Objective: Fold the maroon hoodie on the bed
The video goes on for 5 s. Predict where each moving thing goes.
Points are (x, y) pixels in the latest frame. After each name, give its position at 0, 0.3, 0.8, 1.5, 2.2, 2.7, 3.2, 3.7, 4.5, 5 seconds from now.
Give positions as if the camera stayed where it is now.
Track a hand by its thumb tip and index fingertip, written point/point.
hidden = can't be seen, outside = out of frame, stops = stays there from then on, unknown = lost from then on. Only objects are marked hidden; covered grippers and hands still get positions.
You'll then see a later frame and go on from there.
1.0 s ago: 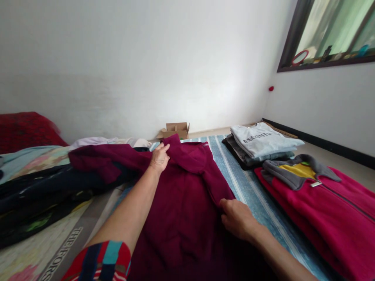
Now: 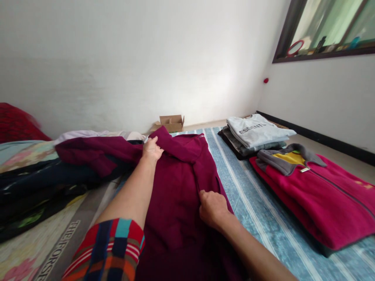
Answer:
maroon hoodie: (175, 199) (173, 202) (168, 199) (166, 198) (167, 196) (167, 195) (167, 194) (166, 192) (171, 199) (167, 203)
right hand: (206, 203)/(202, 199) (198, 206)/(199, 204) (219, 223)/(215, 215) (210, 226)/(211, 212) (208, 227)/(209, 207) (200, 232)/(202, 202) (197, 229)/(200, 200) unknown

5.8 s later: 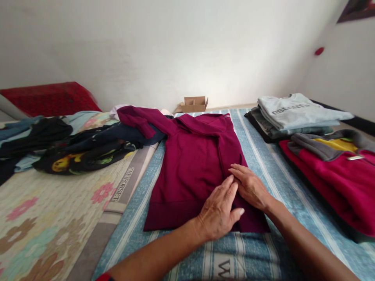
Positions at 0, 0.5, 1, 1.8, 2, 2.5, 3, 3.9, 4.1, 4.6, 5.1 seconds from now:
maroon hoodie: (195, 164) (193, 163) (195, 165) (199, 161) (199, 158) (199, 158) (196, 158) (195, 155) stops
left hand: (238, 208)/(238, 183) (219, 196)/(225, 189) (217, 194)/(222, 188) (239, 165)/(238, 155) (239, 165)/(238, 154) (244, 171)/(244, 159) (250, 179)/(241, 164) (249, 183)/(242, 165) stops
right hand: (232, 179)/(226, 170) (228, 198)/(225, 185) (228, 196)/(224, 184) (229, 192)/(224, 185) (227, 192)/(223, 183) (256, 185)/(248, 181) (248, 175)/(245, 175) (237, 145)/(236, 148) (236, 146)/(234, 149) (237, 149)/(235, 154) (240, 142)/(240, 147)

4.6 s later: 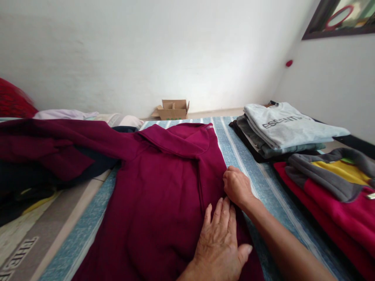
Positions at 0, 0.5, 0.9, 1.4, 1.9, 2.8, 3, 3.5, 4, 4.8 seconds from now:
maroon hoodie: (166, 194) (167, 192) (167, 195) (166, 198) (165, 200) (164, 203) stops
left hand: (253, 247)/(236, 206) (252, 247)/(236, 208) (254, 247)/(236, 208) (255, 248)/(237, 208) (257, 249)/(239, 209) (255, 246)/(238, 207) (256, 247)/(241, 207) (258, 249)/(240, 209) (256, 247)/(238, 207) (260, 252)/(241, 207)
right hand: (227, 178)/(225, 185) (230, 169)/(230, 175) (228, 168)/(227, 173) (205, 184)/(205, 191) (204, 187)/(205, 195) (209, 186)/(211, 193) (206, 185)/(208, 194) (204, 190)/(204, 196) (217, 183)/(217, 187) (206, 189)/(206, 195)

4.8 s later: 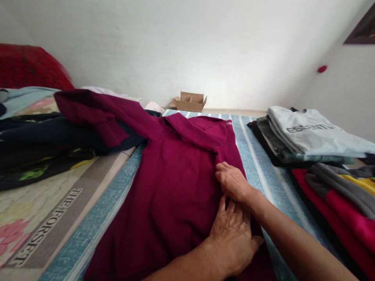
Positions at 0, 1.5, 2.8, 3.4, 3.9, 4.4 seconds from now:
right hand: (220, 178)/(219, 183) (219, 176)/(219, 182) (221, 176)/(222, 183) (224, 171)/(224, 175) (236, 177)/(236, 181) (224, 175)/(226, 181)

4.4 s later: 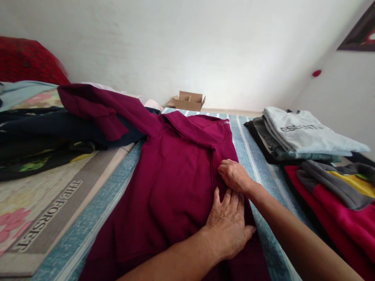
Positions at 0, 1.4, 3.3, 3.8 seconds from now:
left hand: (259, 226)/(245, 193) (248, 206)/(252, 205) (255, 230)/(249, 207) (245, 207)/(246, 191)
right hand: (220, 171)/(222, 177) (267, 200)/(265, 210) unknown

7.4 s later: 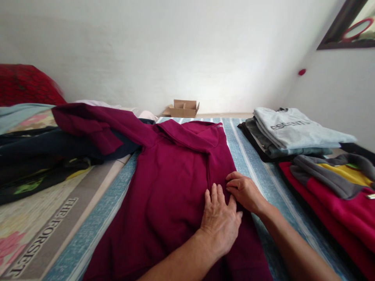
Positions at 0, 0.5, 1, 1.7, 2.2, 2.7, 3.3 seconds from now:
left hand: (241, 212)/(231, 194) (240, 211)/(232, 195) (240, 211)/(231, 194) (241, 211)/(230, 196) (239, 212)/(231, 195) (239, 211)/(231, 194) (239, 204)/(236, 188)
right hand: (228, 186)/(226, 193) (232, 177)/(231, 183) (224, 181)/(225, 190) (224, 180)/(226, 187) (199, 252)/(194, 259) unknown

